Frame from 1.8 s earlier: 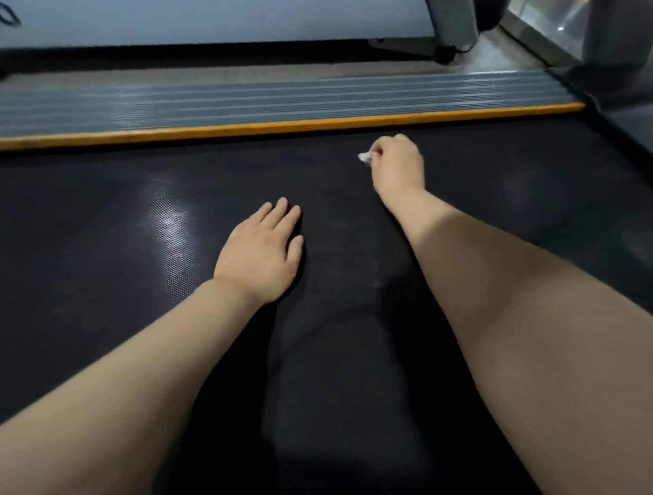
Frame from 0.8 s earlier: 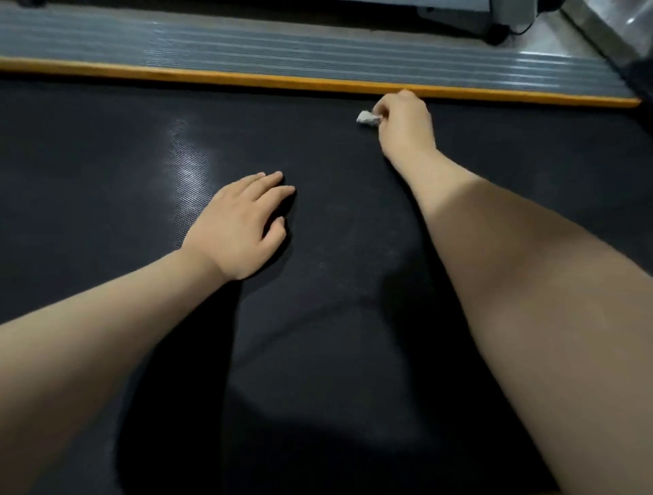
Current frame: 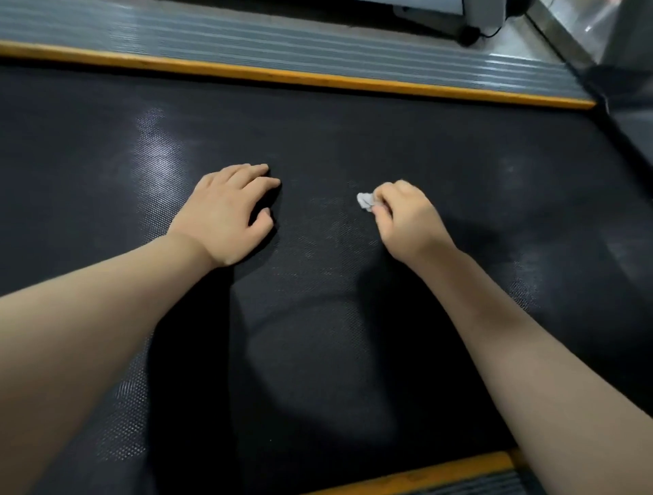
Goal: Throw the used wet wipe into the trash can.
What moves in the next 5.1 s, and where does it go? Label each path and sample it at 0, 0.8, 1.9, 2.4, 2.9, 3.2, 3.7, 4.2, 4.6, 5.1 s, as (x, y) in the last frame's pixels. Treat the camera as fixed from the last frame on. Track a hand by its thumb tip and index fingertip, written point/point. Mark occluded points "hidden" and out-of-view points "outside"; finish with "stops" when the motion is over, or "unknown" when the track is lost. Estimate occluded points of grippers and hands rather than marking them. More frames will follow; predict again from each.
crumpled white wet wipe: (366, 201) (349, 395) (313, 279) (320, 107) (305, 194) (287, 105) (276, 438) (264, 178) (250, 224) (262, 296)
left hand: (268, 210)/(273, 183) (268, 210)/(272, 181) (262, 207)/(268, 175) (251, 200)/(264, 175) (252, 207)/(262, 179) (251, 207)/(262, 179) (249, 222)/(257, 188) (184, 247)/(173, 192) (188, 271)/(189, 171) (192, 271)/(188, 164)
right hand: (381, 204)/(382, 213) (366, 403)/(363, 406) (331, 273)/(332, 282) (331, 104)/(332, 105) (319, 203)/(309, 208) (298, 108)/(300, 114) (312, 458)/(277, 451) (283, 180)/(284, 186) (270, 223)/(269, 232) (281, 298)/(277, 303)

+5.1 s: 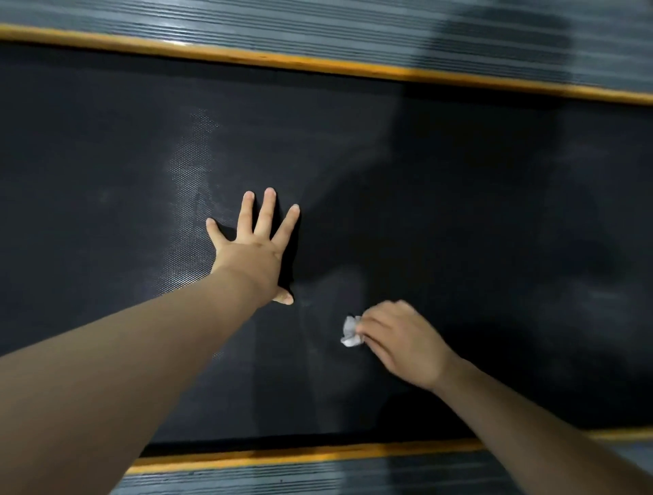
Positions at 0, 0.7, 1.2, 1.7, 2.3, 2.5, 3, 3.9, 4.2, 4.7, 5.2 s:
crumpled white wet wipe: (351, 331) (310, 426) (296, 388) (332, 208) (337, 123) (283, 249) (322, 88) (255, 429) (262, 327) (233, 314) (244, 177)
left hand: (297, 299)/(292, 202) (294, 300)/(293, 203) (255, 366)/(257, 309) (237, 281)/(234, 197) (241, 285)/(243, 186) (242, 284)/(243, 185) (240, 284)/(242, 183) (218, 340)/(222, 282) (206, 339)/(218, 283) (176, 307)/(166, 224) (183, 297)/(170, 199)
right hand: (366, 338)/(362, 338) (328, 431)/(324, 433) (314, 388)/(310, 388) (341, 207)/(344, 201) (347, 126)/(349, 129) (297, 249)/(294, 252) (332, 93)/(331, 97) (271, 432)/(267, 440) (278, 328)/(277, 334) (248, 317)/(239, 320) (250, 182)/(245, 184)

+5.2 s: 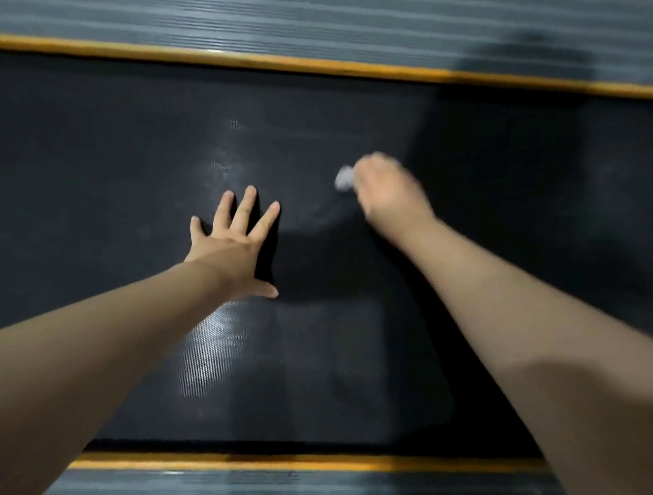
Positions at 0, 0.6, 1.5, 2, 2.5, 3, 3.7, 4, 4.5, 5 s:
crumpled white wet wipe: (345, 179) (344, 90) (263, 295) (267, 428) (234, 331) (277, 182) (204, 242) (233, 93) (201, 423) (160, 413)
left hand: (279, 294)/(274, 199) (282, 289)/(270, 196) (207, 313)/(199, 269) (205, 350)/(202, 303) (187, 356)/(185, 313) (136, 294)/(133, 248) (132, 281)/(126, 237) (132, 281)/(124, 236) (133, 281)/(126, 237) (113, 320)/(120, 277)
right hand: (351, 184)/(345, 186) (347, 100)/(348, 101) (293, 315)/(271, 297) (306, 436)/(283, 427) (272, 346)/(246, 312) (293, 189)/(288, 185) (222, 241)/(215, 245) (245, 98)/(249, 96) (211, 419)/(211, 421) (175, 414)/(169, 412)

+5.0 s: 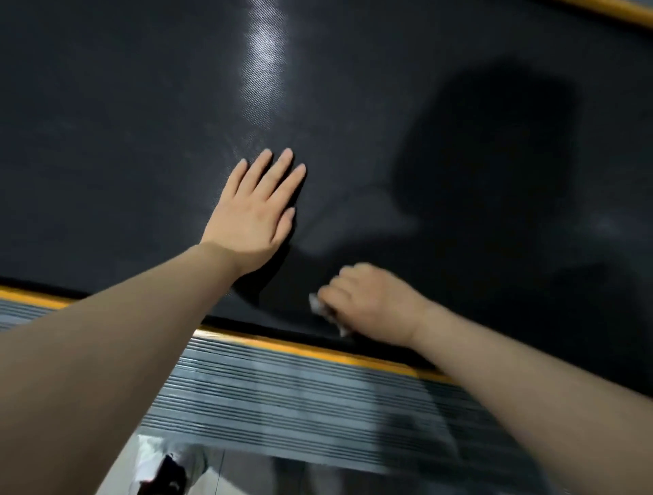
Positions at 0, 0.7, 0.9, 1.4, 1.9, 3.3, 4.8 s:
crumpled white wet wipe: (323, 309) (393, 79) (332, 179) (349, 121) (319, 113) (258, 167) outside
left hand: (289, 209)/(297, 168) (245, 168)/(252, 123) (244, 167)/(252, 126) (243, 168)/(251, 126) (244, 168)/(251, 125) (159, 154)/(154, 109) (152, 155)/(155, 111)
right hand: (337, 313)/(336, 309) (407, 73)/(411, 67) (340, 171)/(340, 167) (365, 111)/(369, 116) (325, 103)/(327, 92) (261, 159)/(269, 161) outside

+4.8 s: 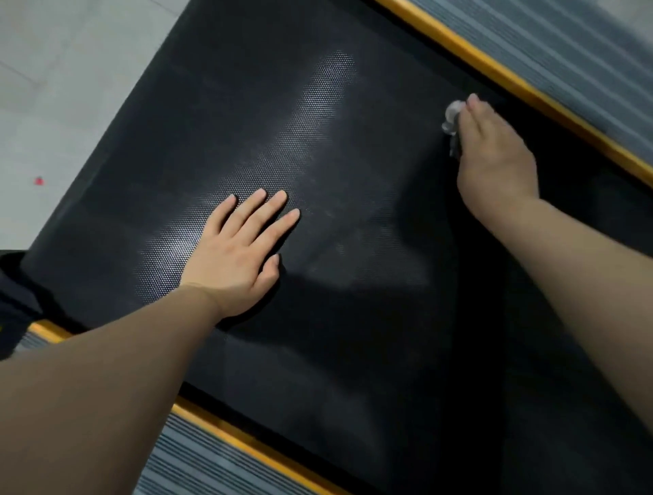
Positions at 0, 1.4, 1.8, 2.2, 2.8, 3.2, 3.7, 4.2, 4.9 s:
crumpled white wet wipe: (453, 122) (242, 295) (236, 287) (182, 318) (242, 242) (261, 224) (327, 126) (233, 156) (215, 207)
left hand: (271, 251)/(288, 207) (111, 267)/(82, 187) (82, 294)/(81, 186) (144, 273)/(156, 175) (191, 263)/(227, 153) (191, 264)/(227, 153) (190, 264)/(225, 154) (188, 262)/(222, 153) (108, 269)/(125, 201)
right hand: (480, 145)/(475, 99) (275, 320)/(249, 291) (237, 295)/(246, 300) (193, 338)/(197, 324) (263, 247)/(259, 250) (286, 239)/(278, 238) (344, 135)/(337, 140) (244, 168)/(234, 164) (232, 215)/(224, 217)

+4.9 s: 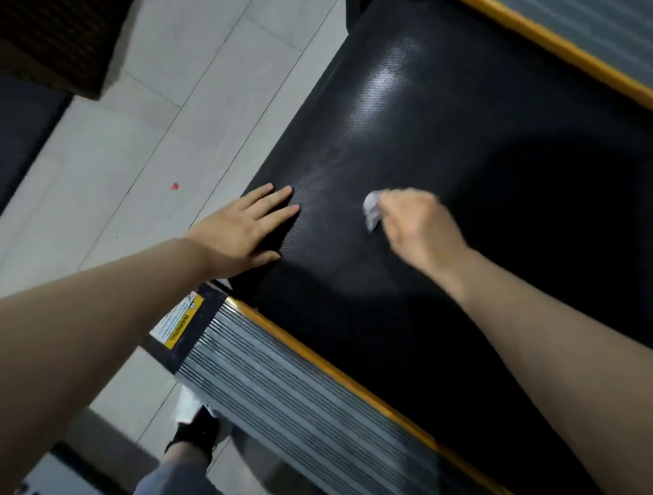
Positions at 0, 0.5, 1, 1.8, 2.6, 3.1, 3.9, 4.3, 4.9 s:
crumpled white wet wipe: (372, 209) (332, 222) (335, 168) (357, 113) (374, 19) (335, 51) (207, 235) (225, 200) (347, 30)
left hand: (277, 258)/(292, 203) (209, 264)/(204, 239) (208, 267)/(204, 244) (266, 190)/(250, 178) (265, 192)/(251, 182) (259, 194)/(251, 182) (174, 265)/(167, 250) (203, 244)/(217, 235) (282, 207)/(246, 171)
right hand: (388, 216)/(379, 218) (352, 230)/(341, 231) (354, 170)/(354, 167) (375, 121)/(364, 115) (385, 18)/(384, 12) (345, 59)/(345, 59) (217, 226)/(217, 232) (222, 200)/(239, 201) (354, 32)/(356, 25)

